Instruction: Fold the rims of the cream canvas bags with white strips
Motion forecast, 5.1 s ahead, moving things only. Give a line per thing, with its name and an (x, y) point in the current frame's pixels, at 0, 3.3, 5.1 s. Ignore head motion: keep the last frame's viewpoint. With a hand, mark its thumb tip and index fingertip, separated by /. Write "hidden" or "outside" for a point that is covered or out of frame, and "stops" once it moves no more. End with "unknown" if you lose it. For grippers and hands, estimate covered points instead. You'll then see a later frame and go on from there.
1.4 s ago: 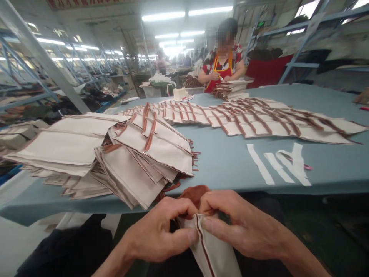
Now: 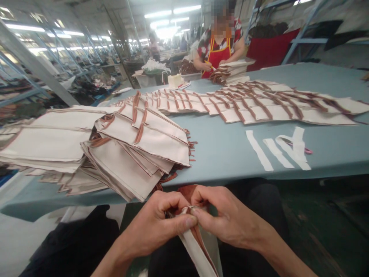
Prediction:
cream canvas bag with brown rim: (201, 245) (199, 183) (157, 246)
white fabric strip: (259, 151) (214, 163) hidden
left hand: (195, 217)/(183, 226) (196, 165)/(190, 164) (151, 222)/(152, 245)
right hand: (193, 211)/(201, 217) (209, 154)/(212, 171) unknown

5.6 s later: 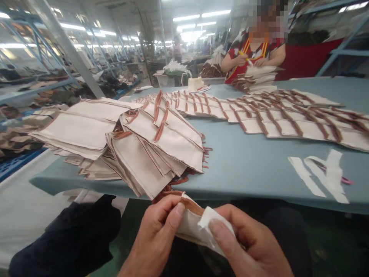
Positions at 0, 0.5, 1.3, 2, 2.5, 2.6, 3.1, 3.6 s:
cream canvas bag with brown rim: (190, 223) (196, 233) (191, 238) (189, 238) (195, 246) (197, 250) (189, 273) (208, 269)
white fabric strip: (212, 221) (210, 211) (204, 211) (195, 208) (191, 211) (190, 214) (204, 248) (206, 248)
left hand: (184, 205)/(192, 212) (191, 202)/(202, 208) (190, 207)/(198, 214) (183, 206)/(192, 212) (183, 209)/(194, 213) (182, 211)/(195, 216) (183, 225)/(191, 241) (188, 224)/(201, 231)
right hand: (205, 219)/(205, 237) (203, 208)/(202, 222) (197, 203)/(199, 216) (194, 200)/(196, 213) (187, 204)/(196, 212) (186, 205)/(196, 213) (206, 221)/(196, 221) (212, 223)/(209, 238)

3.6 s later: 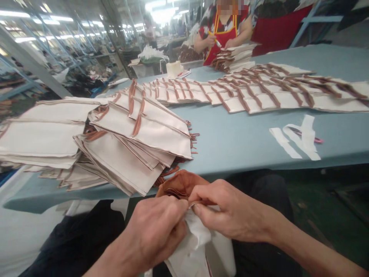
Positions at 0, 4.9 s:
right hand: (200, 206)/(199, 221) (153, 128)/(154, 124)

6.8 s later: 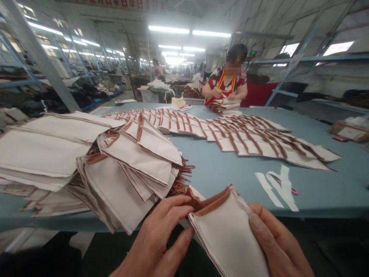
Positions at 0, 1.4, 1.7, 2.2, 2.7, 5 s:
cream canvas bag with brown rim: (228, 235) (212, 276) outside outside outside (229, 217)
white fabric strip: (269, 190) (269, 190) (269, 190) (269, 190) (269, 190) (234, 185)
left hand: (186, 229)/(195, 212) (198, 249)/(195, 270) (190, 245)/(187, 270) (188, 259)/outside (191, 249)/(181, 274) (230, 195)/(229, 210)
right hand: (244, 213)/(240, 234) (197, 261)/(209, 251) (188, 256)/(204, 256) (192, 256)/(199, 261) (189, 265)/(196, 256) (245, 193)/(244, 202)

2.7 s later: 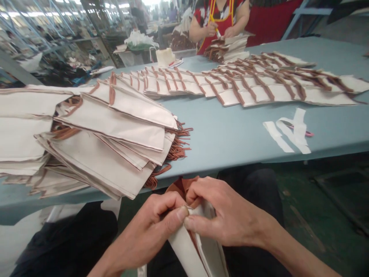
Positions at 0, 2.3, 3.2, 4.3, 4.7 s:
cream canvas bag with brown rim: (199, 246) (229, 171) (192, 210) (178, 195) (197, 240)
white fabric strip: (278, 137) (235, 140) (198, 186) (214, 174) (226, 204)
left hand: (187, 207)/(179, 228) (231, 149)/(231, 164) (198, 186)/(204, 215) (216, 205)/(210, 223) (191, 202)/(189, 215)
right hand: (189, 219)/(194, 211) (248, 144)/(247, 154) (217, 174)/(204, 170) (206, 129)/(206, 148) (219, 153)/(223, 173)

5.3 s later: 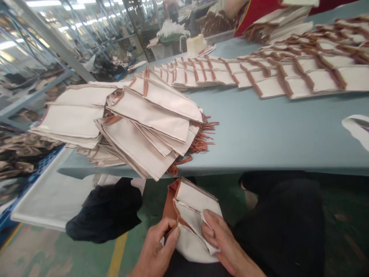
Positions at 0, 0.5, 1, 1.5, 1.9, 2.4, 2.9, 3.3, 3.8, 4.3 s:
cream canvas bag with brown rim: (193, 219) (212, 229) (211, 215) (206, 219) (208, 213) (209, 212) (206, 210) (204, 214) (206, 227) (214, 216)
white fabric strip: (206, 231) (224, 212) (222, 209) (211, 200) (215, 195) (217, 193) (219, 195) (219, 200) (207, 199) (218, 197)
left hand: (180, 227)/(175, 243) (193, 202)/(194, 218) (200, 190)/(211, 209) (199, 190)/(208, 210) (201, 188)/(215, 202) (202, 185)/(210, 203) (201, 185)/(217, 197) (204, 192)/(207, 206) (197, 198)/(208, 212) (208, 193)/(217, 201)
right hand: (205, 210)/(208, 227) (221, 200)/(222, 213) (218, 193)/(220, 209) (213, 190)/(216, 186) (215, 188)/(212, 184) (218, 186)/(214, 179) (219, 184)/(213, 180) (215, 187)/(213, 180) (202, 193)/(203, 194) (213, 192)/(209, 189)

